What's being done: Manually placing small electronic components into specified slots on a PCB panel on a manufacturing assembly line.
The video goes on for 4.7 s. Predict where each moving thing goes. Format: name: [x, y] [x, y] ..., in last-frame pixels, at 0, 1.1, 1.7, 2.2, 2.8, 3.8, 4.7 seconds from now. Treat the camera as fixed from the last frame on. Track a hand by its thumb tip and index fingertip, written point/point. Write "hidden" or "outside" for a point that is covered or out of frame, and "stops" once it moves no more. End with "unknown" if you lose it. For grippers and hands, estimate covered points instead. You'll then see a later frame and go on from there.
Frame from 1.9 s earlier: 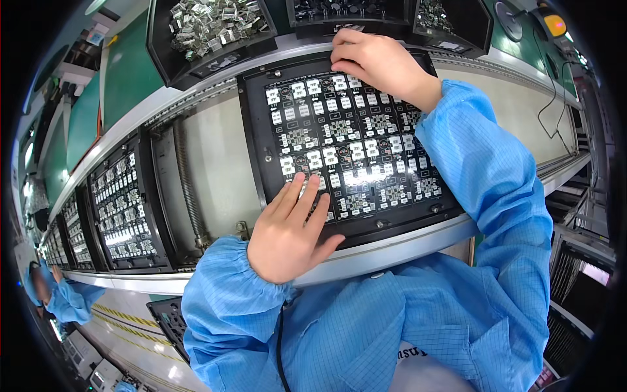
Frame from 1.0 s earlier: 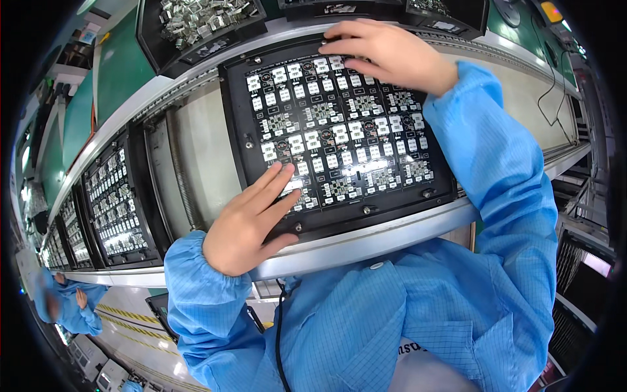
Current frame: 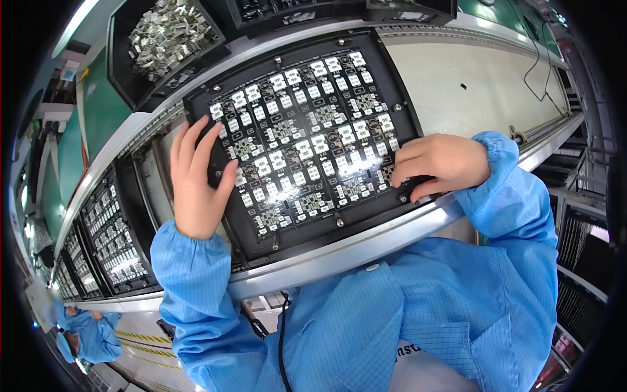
black carrier tray with PCB panel: [306, 142] [293, 146] [320, 125] [394, 102] stops
small black disc component: hidden hidden hidden hidden hidden [298, 62] [319, 57]
left hand: [227, 163]/[218, 126] [206, 127]/[195, 108] [222, 141]/[183, 110] outside outside [281, 61]/[291, 45] [312, 41]/[338, 32]
right hand: [417, 202]/[402, 187] [331, 43]/[340, 42] outside outside outside [326, 47]/[320, 29] outside

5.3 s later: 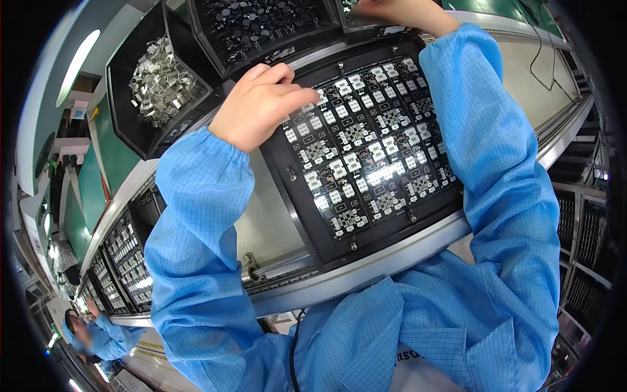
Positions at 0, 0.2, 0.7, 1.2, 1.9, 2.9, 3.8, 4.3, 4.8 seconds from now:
black carrier tray with PCB panel: [365, 147] [365, 147] [365, 147] [365, 147] [365, 147] [365, 147] [335, 163] [341, 164] [360, 154]
small black disc component: [304, 104] [278, 125] stops
small black disc component: hidden hidden hidden hidden [258, 192] [282, 201] [320, 182] stops
left hand: [287, 109]/[310, 99] [270, 83]/[293, 66] [252, 52]/[255, 52] [244, 60]/[254, 47] [263, 188]/[270, 174] [280, 199]/[289, 188] [275, 195]/[280, 165] [286, 200]/[272, 152] [257, 58]/[257, 58]
right hand: [369, 11]/[359, 8] [372, 5]/[365, 2] [323, 121]/[310, 104] [312, 198]/[295, 191] [312, 197]/[298, 195] outside [377, 7]/[371, 5] [365, 6]/[360, 1] [345, 94]/[343, 92]

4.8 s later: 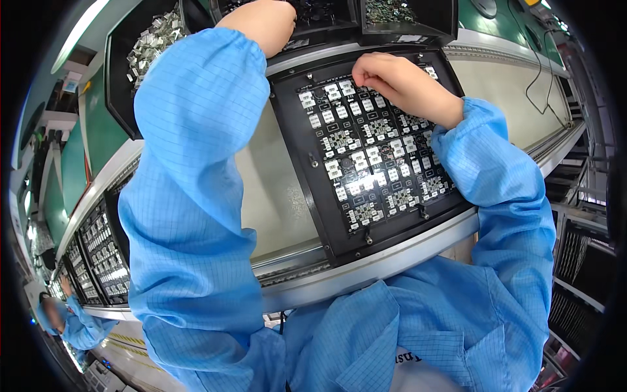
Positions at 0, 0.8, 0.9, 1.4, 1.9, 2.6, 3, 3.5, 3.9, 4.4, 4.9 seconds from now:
small black disc component: hidden hidden hidden [347, 78] [347, 78] [349, 75] [348, 78] [311, 97] stops
small black disc component: hidden hidden hidden hidden hidden hidden hidden hidden hidden [308, 48] [312, 163]
left hand: [278, 33]/[276, 34] [274, 3]/[279, 0] [281, 0]/outside [349, 88]/[350, 77] [338, 79]/[347, 72] [327, 80]/[345, 70] [324, 87]/[350, 75] [272, 33]/[277, 32] [267, 26]/[266, 27] [304, 60]/[314, 48] [307, 171]/[318, 157]
right hand: [362, 82]/[361, 79] [383, 43]/[380, 27] [394, 7]/[393, 0] [382, 10]/[378, 8] [413, 3]/[412, 4] [412, 3]/[411, 2] [412, 5]/[410, 4] [352, 167]/[341, 159] [353, 170]/[348, 163] [350, 168]/[343, 159] [376, 16]/[370, 9]

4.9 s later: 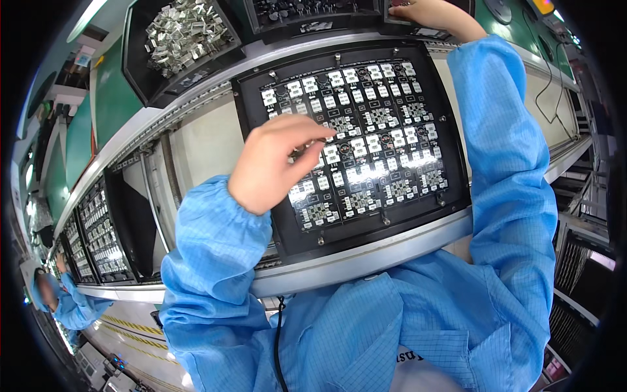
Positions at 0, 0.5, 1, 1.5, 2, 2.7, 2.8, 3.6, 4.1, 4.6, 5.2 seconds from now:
small black disc component: [321, 140] [328, 142] [343, 138] [353, 136] [335, 148] [298, 174] stops
small black disc component: hidden hidden hidden hidden hidden hidden hidden [329, 68] [324, 80] [322, 83] [315, 85]
tiny leaded component: hidden hidden hidden hidden hidden [377, 20] [341, 62] hidden hidden hidden hidden
left hand: [315, 146]/[328, 133] [323, 149]/[336, 135] [332, 143]/[354, 128] [337, 139]/[366, 125] [337, 135]/[365, 119] [287, 7]/[281, 11] [288, 6]/[283, 9] [319, 72]/[332, 62] [313, 82]/[319, 73] [312, 84]/[315, 77] [307, 85]/[309, 85]
right hand: [395, 8]/[389, 1] outside outside outside outside [387, 20]/[381, 11] [351, 64]/[344, 54] [386, 12]/[383, 4] [415, 6]/outside [419, 11]/[408, 6] [419, 9]/[408, 6]

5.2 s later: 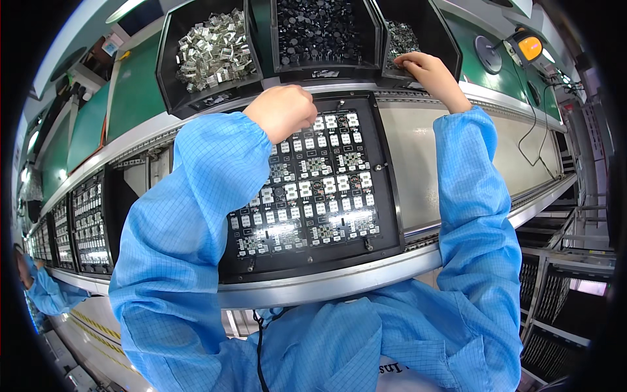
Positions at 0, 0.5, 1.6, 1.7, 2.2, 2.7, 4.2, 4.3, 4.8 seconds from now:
small black disc component: hidden hidden hidden hidden hidden [284, 131] [268, 201] stops
left hand: [302, 122]/[304, 122] [298, 127]/[300, 123] [297, 64]/[299, 63] [297, 64]/[299, 63] [293, 60]/[307, 52] [271, 140]/[279, 127] [262, 209]/[267, 203] stops
right hand: [405, 63]/[397, 60] [411, 71]/[405, 63] [317, 198]/[311, 191] [312, 201]/[308, 194] [298, 207]/[297, 200] [295, 204]/[294, 197] [439, 61]/[440, 49] [437, 61]/[438, 49] [408, 70]/[402, 61]

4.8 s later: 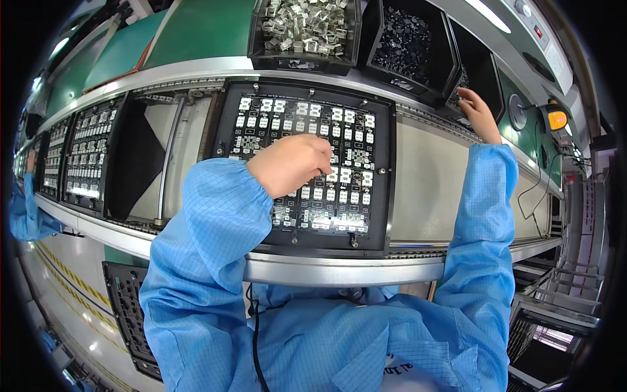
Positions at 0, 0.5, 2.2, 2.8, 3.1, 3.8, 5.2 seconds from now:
black carrier tray with PCB panel: [302, 164] [292, 162] [339, 158] stops
small black disc component: [322, 172] [384, 165] [384, 165] [384, 165] [384, 165] [384, 165] hidden
small black disc component: hidden hidden hidden hidden hidden [420, 49] [424, 110]
left hand: [317, 175]/[326, 172] [228, 99]/[218, 85] unknown
right hand: [461, 100]/[457, 91] [455, 101]/[451, 96] [421, 134]/[419, 129] [415, 129]/[418, 124] [406, 122]/[408, 114] [442, 81]/[438, 76] [485, 87]/[482, 85]

